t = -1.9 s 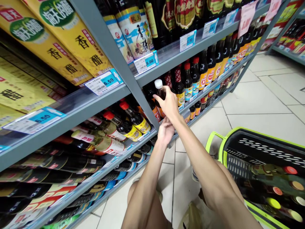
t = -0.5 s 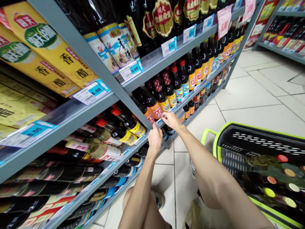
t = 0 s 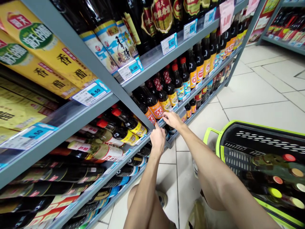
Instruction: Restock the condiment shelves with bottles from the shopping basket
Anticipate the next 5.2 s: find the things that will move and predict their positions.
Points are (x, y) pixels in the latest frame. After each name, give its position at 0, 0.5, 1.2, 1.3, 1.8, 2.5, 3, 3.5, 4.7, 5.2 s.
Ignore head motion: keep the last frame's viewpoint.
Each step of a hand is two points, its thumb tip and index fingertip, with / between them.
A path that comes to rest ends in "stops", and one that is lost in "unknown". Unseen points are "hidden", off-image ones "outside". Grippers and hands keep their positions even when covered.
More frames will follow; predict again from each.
pale rice vinegar bottle with red cap and yellow label: (269, 160) (269, 160) (269, 160) (269, 160) (269, 160) (269, 160) (269, 160) (269, 160) (275, 165) (302, 163)
right hand: (164, 117)/(163, 117) (157, 105)/(157, 100) (149, 96)/(150, 89) (149, 99)/(150, 91) (148, 101)/(150, 92) (157, 99)/(155, 103) (156, 107)/(154, 111) (159, 103)/(159, 104) (284, 160)/(289, 160) outside

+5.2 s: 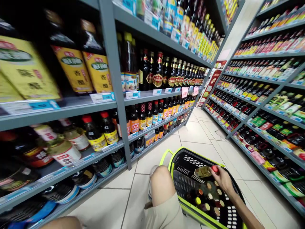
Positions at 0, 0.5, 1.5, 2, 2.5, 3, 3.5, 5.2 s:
pale rice vinegar bottle with red cap and yellow label: (205, 172) (185, 185) (64, 170) (63, 168) (42, 177) (28, 184) (42, 187) (44, 184)
right hand: (211, 169)/(213, 170) (192, 151)/(196, 151) (74, 151)/(70, 149) (66, 155)/(69, 151) (52, 155)/(55, 155) (43, 162)/(44, 156) (54, 163)/(55, 157) unknown

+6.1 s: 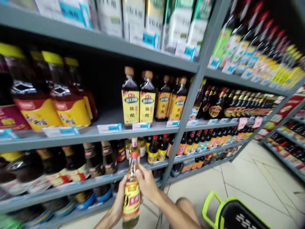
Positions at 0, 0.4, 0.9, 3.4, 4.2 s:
pale rice vinegar bottle with red cap and yellow label: (132, 194) (137, 186) (136, 185) (138, 184) (139, 186)
left hand: (131, 174)/(140, 187) (132, 172)/(145, 187) (131, 171)/(147, 184) (137, 176)/(142, 177) (135, 169)/(146, 180)
right hand: (138, 168)/(133, 161) (141, 168)/(137, 160) (141, 166)/(138, 159) (143, 167)/(137, 167) (143, 167)/(140, 162)

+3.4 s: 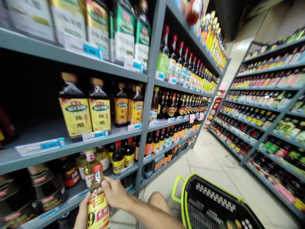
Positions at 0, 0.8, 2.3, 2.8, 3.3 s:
pale rice vinegar bottle with red cap and yellow label: (98, 205) (100, 206) (121, 200) (106, 211) (110, 209)
left hand: (96, 197)/(104, 195) (92, 189)/(108, 196) unknown
right hand: (102, 183)/(95, 185) (103, 182)/(99, 179) (117, 172)/(118, 177) (104, 179)/(105, 187) (106, 178)/(109, 186)

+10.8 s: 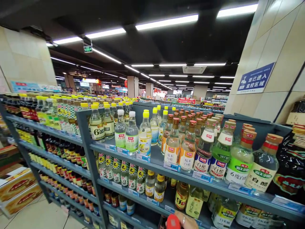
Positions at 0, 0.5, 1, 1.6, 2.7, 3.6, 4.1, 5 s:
pale rice vinegar bottle with red cap and yellow label: hidden hidden (155, 228) (165, 197) (169, 192) (179, 197) (179, 196) (181, 195)

